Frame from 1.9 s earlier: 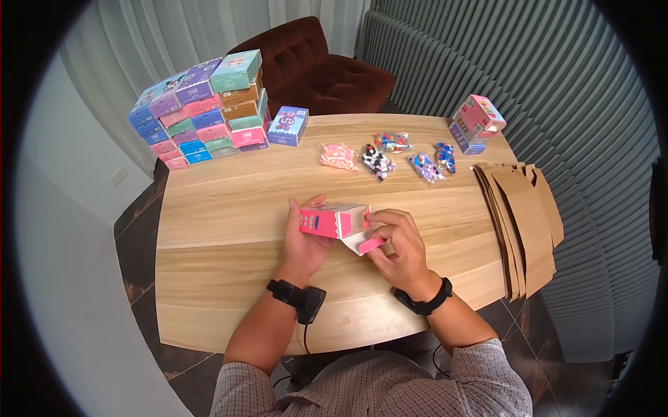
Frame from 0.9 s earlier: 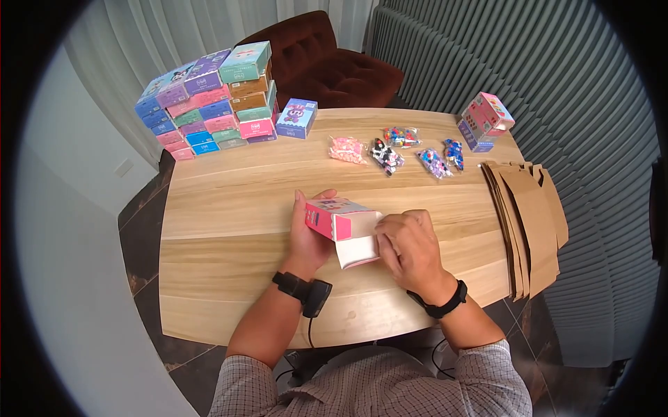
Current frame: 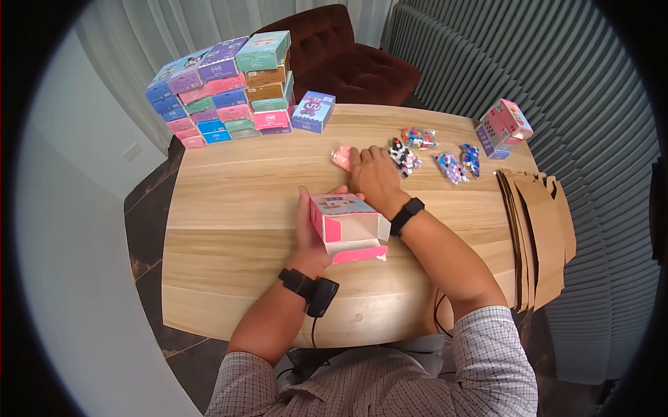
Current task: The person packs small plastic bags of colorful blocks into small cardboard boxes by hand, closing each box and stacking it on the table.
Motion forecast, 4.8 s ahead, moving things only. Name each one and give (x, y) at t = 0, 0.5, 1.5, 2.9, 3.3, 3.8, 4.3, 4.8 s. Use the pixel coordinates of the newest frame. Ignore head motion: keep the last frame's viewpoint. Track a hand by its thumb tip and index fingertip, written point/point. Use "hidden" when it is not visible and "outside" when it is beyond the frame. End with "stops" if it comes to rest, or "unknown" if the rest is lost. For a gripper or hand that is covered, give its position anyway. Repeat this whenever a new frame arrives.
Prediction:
hot pink box with cat picture: (344, 219) (348, 218) (352, 222) (358, 232) (365, 238) (357, 229) stops
bag of pink blocks: (344, 157) (399, 217) (397, 265) hidden hidden hidden hidden (366, 228)
left hand: (298, 185)/(344, 188) (300, 186)/(344, 186) (307, 188)/(351, 191) (319, 190)/(362, 198) (325, 191)/(366, 202) (317, 189)/(359, 198) stops
right hand: (356, 171)/(358, 155) (401, 229)/(405, 208) (404, 280)/(411, 258) (386, 260)/(391, 248) (388, 256)/(398, 241) (380, 264)/(394, 223) (377, 258)/(384, 227) (379, 268)/(388, 251)

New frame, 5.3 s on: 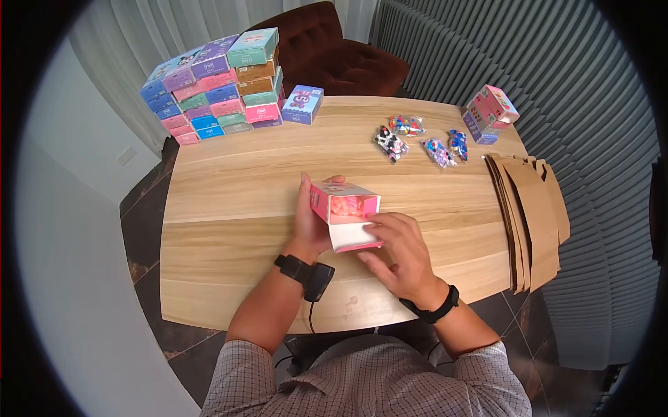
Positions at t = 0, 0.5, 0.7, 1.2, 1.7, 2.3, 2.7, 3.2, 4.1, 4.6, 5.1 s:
hot pink box with cat picture: (344, 204) (350, 208) (351, 209) (352, 213) (343, 146) (304, 93) (307, 96) (296, 94) stops
pink box with cartoon figure on blue: (501, 103) (501, 103) (501, 103) (501, 103) (501, 103) (501, 103) (501, 103) (501, 103) (498, 98) (498, 100) (350, 184)
left hand: (301, 173)/(341, 179) (308, 175)/(346, 182) (310, 175)/(347, 183) (311, 175)/(349, 184) (299, 175)/(339, 174) (308, 177)/(339, 180) (309, 178)/(340, 181) (304, 179)/(340, 182) (316, 179)/(341, 183) (320, 182)/(341, 184) (314, 181)/(320, 162)
right hand: (366, 252)/(375, 223) (374, 231)/(379, 207) (375, 230)/(378, 204) (371, 242)/(373, 207) (363, 169)/(364, 140) (311, 108)/(316, 91) (313, 90)/(315, 98) (301, 86)/(310, 93) (490, 100)/(517, 95) (494, 109)/(519, 110) (370, 201)/(387, 163)

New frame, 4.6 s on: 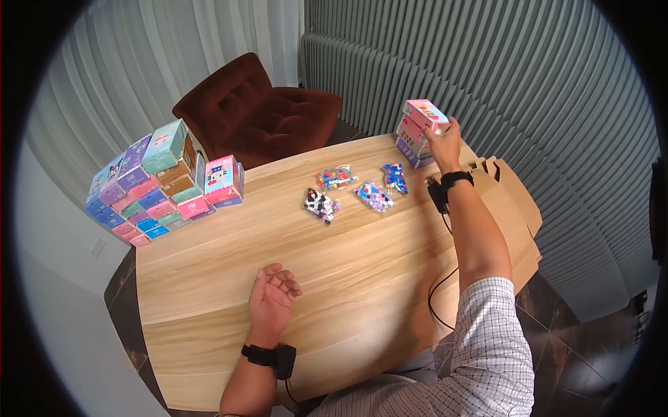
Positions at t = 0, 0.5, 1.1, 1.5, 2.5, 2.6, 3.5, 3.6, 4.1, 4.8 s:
pink box with cartoon figure on blue: (427, 116) (285, 266) (284, 273) (285, 271) (274, 278) (276, 279) (270, 272) (269, 270) (273, 278) (272, 282)
bag of black and white blocks: (322, 205) (322, 205) (322, 205) (322, 205) (317, 207) (316, 208) (322, 229) (315, 247) (280, 283) (279, 283)
left hand: (257, 270)/(277, 267) (248, 275)/(253, 249) (247, 271)/(259, 253) (251, 271)/(262, 256) (233, 270)/(266, 255) (233, 270)/(266, 255) (226, 272)/(254, 253) (225, 272)/(253, 253) (234, 270)/(263, 256) (234, 269)/(267, 256)
right hand: (423, 128)/(452, 118) (303, 283)/(314, 237) (307, 292)/(309, 277) (305, 295)/(299, 282) (322, 229)/(323, 200) (324, 230)/(323, 203) (340, 228)/(329, 223) (334, 246)/(325, 235) (289, 300)/(284, 280) (289, 305)/(277, 293)

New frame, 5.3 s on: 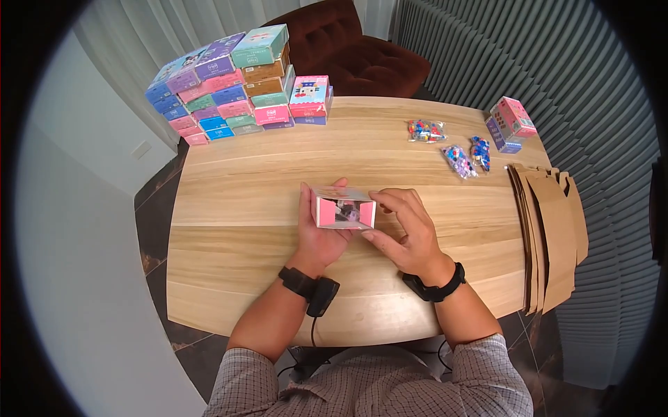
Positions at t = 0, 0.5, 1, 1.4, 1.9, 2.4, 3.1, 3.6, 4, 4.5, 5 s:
pink box with cartoon figure on blue: (343, 208) (347, 208) (348, 116) (311, 86) stops
light pink patterned box: (515, 117) (515, 117) (515, 117) (515, 117) (515, 117) (515, 117) (483, 102) (359, 206) (358, 204) (357, 207) (356, 210)
left hand: (299, 185)/(343, 179) (302, 185)/(344, 176) (331, 191)/(353, 187) (343, 198)/(357, 193) (342, 200)/(356, 195) (341, 198)/(356, 195) (343, 198)/(354, 190) (339, 196)/(336, 173) (328, 191)/(335, 174) (317, 189)/(340, 182) (311, 186)/(341, 185)
right hand: (365, 236)/(374, 195) (371, 231)/(371, 197) (363, 143)/(365, 114) (324, 111)/(321, 88) (315, 108)/(315, 84) (465, 83)/(483, 66) (483, 118)/(502, 108) (380, 226)/(387, 194) (385, 219)/(384, 199) (382, 231)/(391, 203) (383, 241)/(385, 219)

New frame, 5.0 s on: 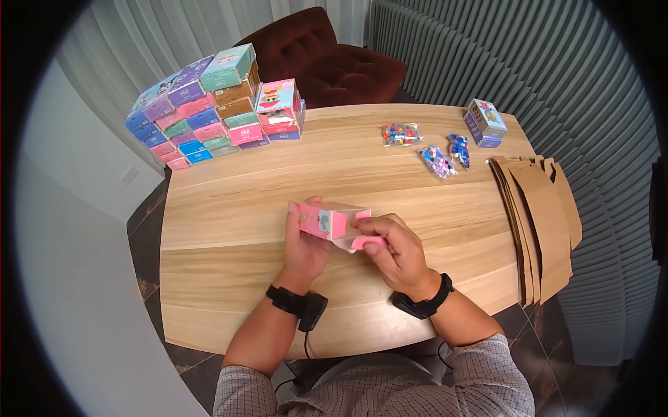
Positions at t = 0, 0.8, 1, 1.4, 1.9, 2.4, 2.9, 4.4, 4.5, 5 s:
bag of lilac and blue blocks: (437, 162) (437, 162) (437, 162) (437, 162) (434, 166) (405, 175) (368, 230) (332, 224) (335, 224) hidden
left hand: (287, 202)/(317, 199) (291, 201)/(323, 198) (284, 201)/(318, 196) (284, 199)/(321, 198) (287, 198)/(326, 199) (278, 200)/(313, 190) (276, 201)/(306, 187) (280, 199)/(317, 190) (282, 199)/(318, 191) unknown
right hand: (360, 251)/(360, 230) (363, 248)/(360, 237) (368, 243)/(366, 236) (402, 202)/(404, 183) (425, 185)/(438, 174) (405, 190)/(417, 177) (370, 238)/(377, 219) (366, 253)/(348, 233) (361, 256)/(350, 233) (358, 245)/(360, 225)

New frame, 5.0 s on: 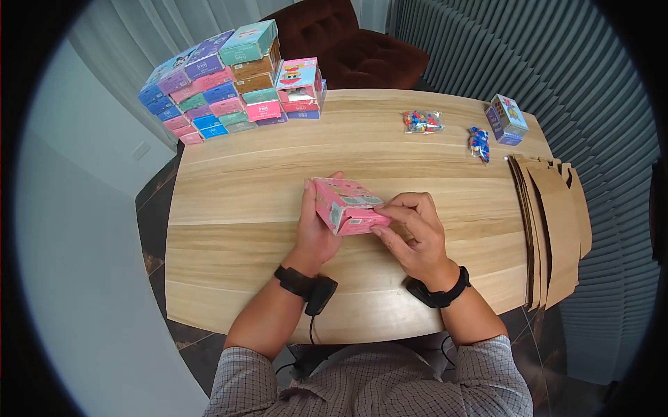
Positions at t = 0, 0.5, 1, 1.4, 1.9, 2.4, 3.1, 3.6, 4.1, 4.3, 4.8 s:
light pink patterned box: (349, 206) (353, 209) (343, 186) (302, 61) (296, 63) stops
gray printed box: (508, 115) (508, 115) (508, 115) (508, 115) (508, 115) (508, 110) (406, 126) (348, 200) stops
right hand: (375, 231)/(380, 210) (379, 227)/(383, 202) (372, 208)/(370, 175) (324, 79)/(315, 55) (342, 85)/(335, 57) (502, 110)/(527, 105) (418, 149)/(443, 122) (375, 228)/(385, 193) (369, 236)/(385, 216) (364, 245)/(374, 228) (392, 204)/(399, 185)

